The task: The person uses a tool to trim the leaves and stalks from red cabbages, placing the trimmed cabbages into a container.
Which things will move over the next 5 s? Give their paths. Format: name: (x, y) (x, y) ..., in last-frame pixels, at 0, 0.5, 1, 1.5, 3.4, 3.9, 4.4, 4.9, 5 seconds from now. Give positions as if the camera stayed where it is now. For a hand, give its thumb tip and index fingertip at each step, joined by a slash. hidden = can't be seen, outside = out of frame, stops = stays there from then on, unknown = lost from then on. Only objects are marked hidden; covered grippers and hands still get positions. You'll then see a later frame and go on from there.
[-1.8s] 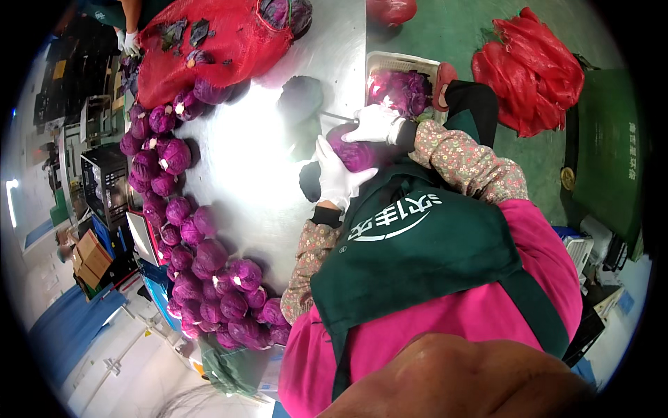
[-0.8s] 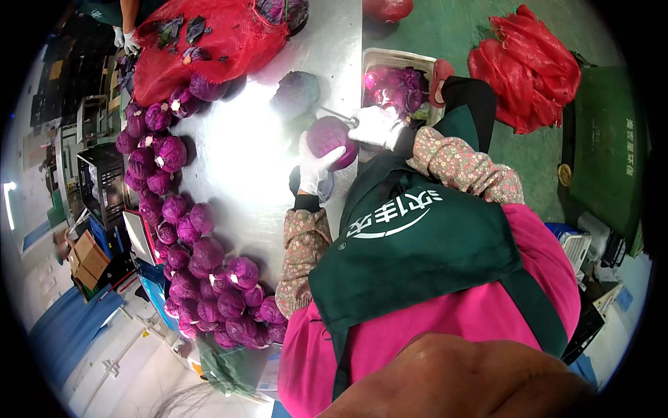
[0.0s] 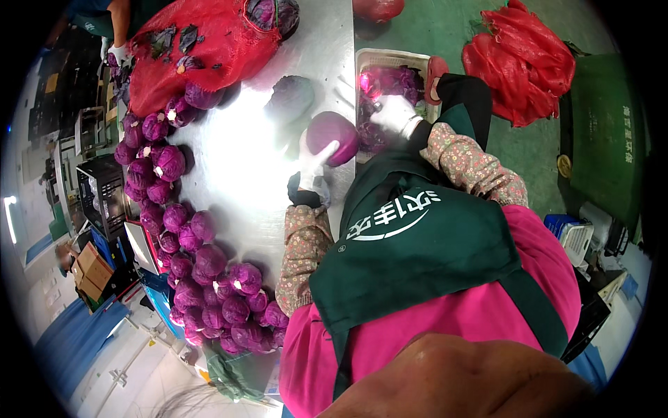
red cabbage: (332, 138) (330, 138) (334, 142) (331, 138) (328, 112) (322, 111) (325, 112) (330, 127) (332, 128)
metal trimming knife: (368, 101) (340, 107) (348, 101) (358, 118) (363, 101) (344, 92) (338, 77) hidden hidden
left hand: (333, 142)/(313, 127) (303, 141)/(324, 124) (301, 143)/(329, 130) (350, 151)/(330, 126) (346, 128)/(304, 105) (331, 115)/(291, 106) (340, 122)/(297, 106) (332, 128)/(312, 121) (336, 129)/(317, 121)
right hand: (374, 116)/(379, 112) (347, 134)/(353, 116) (349, 117)/(355, 118) (351, 137)/(361, 120) (385, 124)/(379, 119) (338, 109)/(348, 101) (355, 96)/(360, 97) (352, 113)/(363, 109) (347, 120)/(358, 114)

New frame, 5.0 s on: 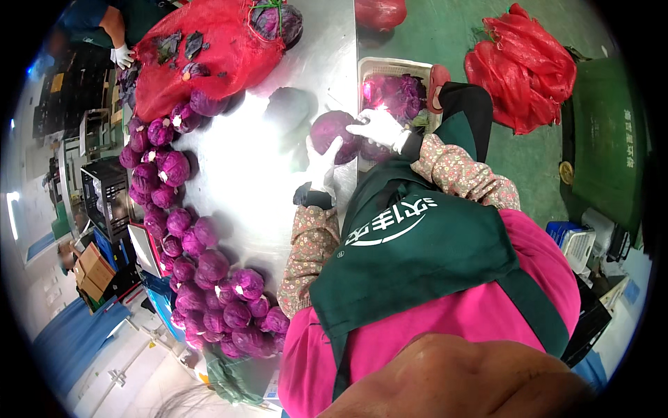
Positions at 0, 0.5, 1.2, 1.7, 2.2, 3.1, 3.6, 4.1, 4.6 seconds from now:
red cabbage: (335, 137) (338, 144) (333, 143) (335, 143) (323, 147) (269, 192) (240, 287) (294, 287) (295, 298)
metal trimming knife: hidden hidden (337, 118) (347, 115) (365, 113) (353, 118) (349, 116) (340, 120) (335, 124)
left hand: (338, 138)/(320, 130) (340, 144)/(323, 135) (325, 141)/(321, 141) (330, 142)/(324, 142) (330, 149)/(295, 142) (262, 212)/(276, 191) (235, 294)/(243, 292) (298, 283)/(293, 298) (316, 283)/(288, 293)
right hand: (349, 130)/(360, 124) (381, 115)/(386, 109) (352, 140)/(358, 128) (357, 143)/(367, 129) (381, 136)/(384, 126) (379, 133)/(379, 129) (365, 119)/(367, 120) (357, 121)/(360, 122) (353, 127)/(355, 124)

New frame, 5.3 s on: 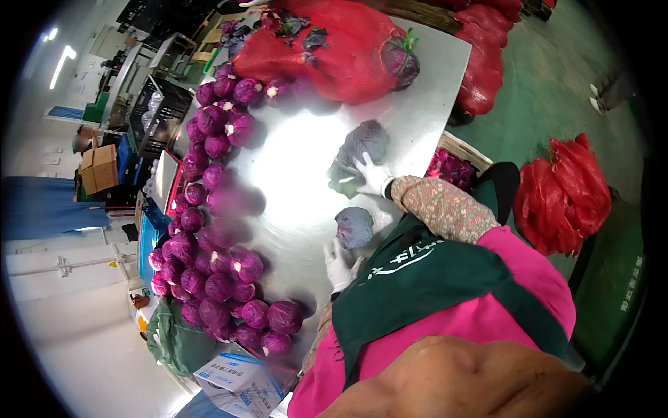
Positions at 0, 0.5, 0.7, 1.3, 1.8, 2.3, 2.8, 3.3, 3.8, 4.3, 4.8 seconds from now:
red cabbage: (398, 63) (398, 63) (398, 63) (398, 63) (386, 62) (386, 66) (385, 85) (396, 96) (391, 95) (390, 97) (396, 110)
metal trimming knife: (424, 177) (440, 181) (464, 187) (430, 108) (432, 79) (432, 53) (423, 68) (419, 77) (390, 60) (415, 66) (438, 72)
red mesh sack with green string: (326, 52) (326, 52) (326, 52) (328, 45) (332, 36) (335, 49) (331, 59) (334, 60) (331, 59) (336, 61) (335, 64)
gray-purple cabbage leaf: (366, 141) (460, 172) hidden hidden hidden hidden hidden hidden hidden hidden hidden
green cabbage leaf: (345, 176) (424, 174) hidden hidden hidden hidden hidden hidden hidden hidden hidden
blue-gray cabbage leaf: (354, 227) (432, 204) hidden hidden hidden hidden hidden hidden hidden hidden hidden
left hand: (357, 262)/(334, 241) (413, 228)/(422, 202) (403, 167)/(407, 153) (370, 61)/(369, 61) (403, 57)/(404, 57) (412, 65)/(406, 63) (407, 102)/(399, 81) (406, 83)/(383, 59) (410, 97)/(380, 68) (392, 82)/(363, 65) (400, 129)/(389, 101)
right hand: (360, 188)/(356, 157) (448, 199)/(445, 184) (460, 200)/(466, 191) (438, 115)/(440, 116) (410, 43)/(405, 53) (419, 63)/(420, 65) (422, 80)/(424, 82) (420, 87)/(425, 88) (410, 72)/(413, 71) (410, 107)/(417, 110) (429, 83)/(437, 85)

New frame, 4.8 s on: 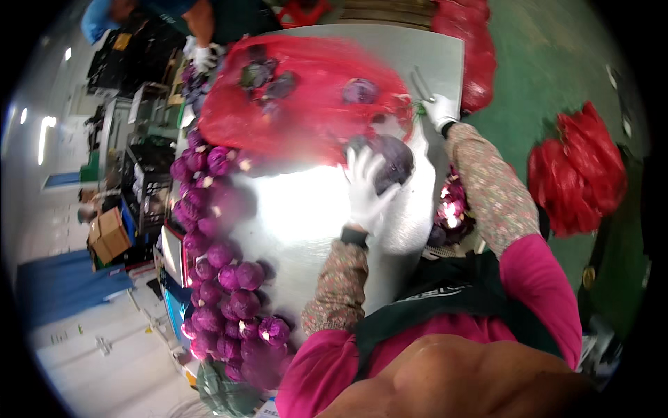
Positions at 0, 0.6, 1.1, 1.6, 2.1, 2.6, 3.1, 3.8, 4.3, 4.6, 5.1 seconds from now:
red cabbage: (384, 164) (359, 195) (387, 246) (395, 244) (392, 239) (396, 234) (401, 227) (396, 237) (399, 235) stops
metal trimming knife: (422, 87) (425, 153) (422, 219) (423, 236) (417, 237) (414, 220) hidden hidden hidden hidden hidden
left hand: (393, 189)/(374, 160) (364, 212)/(332, 195) (394, 264)/(370, 230) (403, 256)/(383, 221) (395, 246)/(383, 219) (393, 236)/(388, 210) (390, 234)/(378, 209) (391, 242)/(385, 230) (402, 246)/(395, 222) (401, 235)/(391, 216) (400, 242)/(390, 220)
right hand: (415, 104)/(424, 103) (373, 183)/(377, 174) (431, 240)/(430, 234) (426, 253)/(430, 250) (416, 245)/(422, 240) (420, 238)/(424, 234) (428, 232)/(423, 207) (464, 226)/(465, 219) (424, 240)/(421, 220) (418, 241)/(419, 219) (477, 203)/(470, 199)

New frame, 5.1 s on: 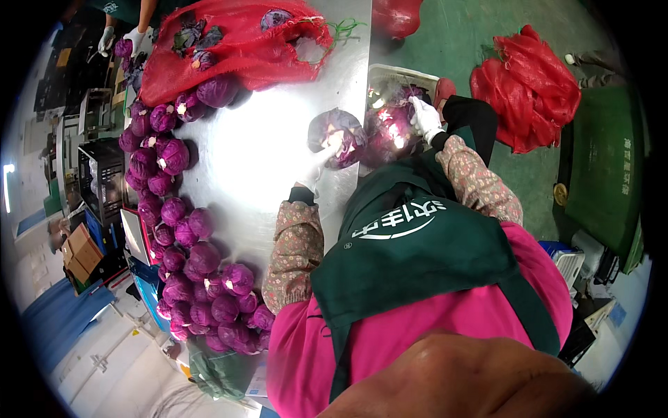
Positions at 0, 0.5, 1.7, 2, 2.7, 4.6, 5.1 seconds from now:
red cabbage: (336, 139) (336, 135) (333, 135) (339, 133) (338, 132) (340, 123) (344, 124)
left hand: (336, 145)/(324, 129) (338, 134)/(327, 118) (336, 145)/(311, 127) (359, 146)/(323, 122) (357, 149)/(311, 116) (355, 147)/(317, 108) (354, 140)/(312, 109)
right hand: (408, 98)/(402, 97) (346, 125)/(337, 106) (405, 122)/(410, 117) (377, 121)/(371, 107) (384, 101)/(388, 95) (356, 112)/(363, 104) (359, 103)/(357, 96)

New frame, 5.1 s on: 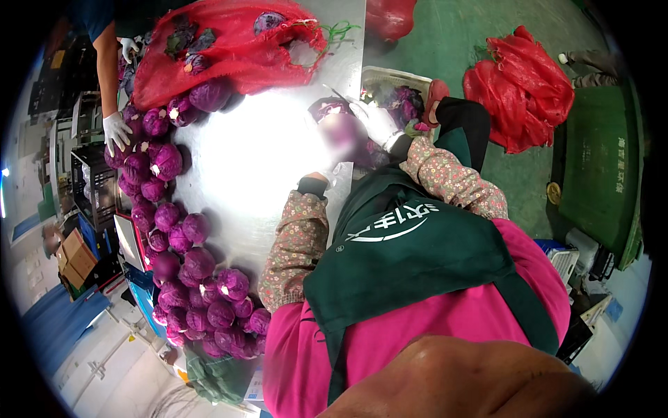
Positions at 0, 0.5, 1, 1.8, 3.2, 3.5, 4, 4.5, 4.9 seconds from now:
metal trimming knife: (340, 97) (351, 107) hidden hidden hidden (358, 111) (372, 138) (365, 111) (359, 91)
left hand: (348, 143)/(305, 113) (354, 150)/(321, 117) (346, 155)/(318, 114) (343, 154)/(315, 119) (343, 157)/(317, 125) (346, 154)/(316, 125) (350, 155)/(314, 129) (351, 155)/(320, 129) (347, 158)/(318, 133)
right hand: (352, 107)/(351, 99) (349, 119)/(364, 107) (380, 125)/(384, 122) (354, 117)/(352, 109) (344, 137)/(355, 112) (353, 128)/(360, 112) (389, 151)/(386, 152) (361, 133)/(386, 111) (361, 117)/(368, 111)

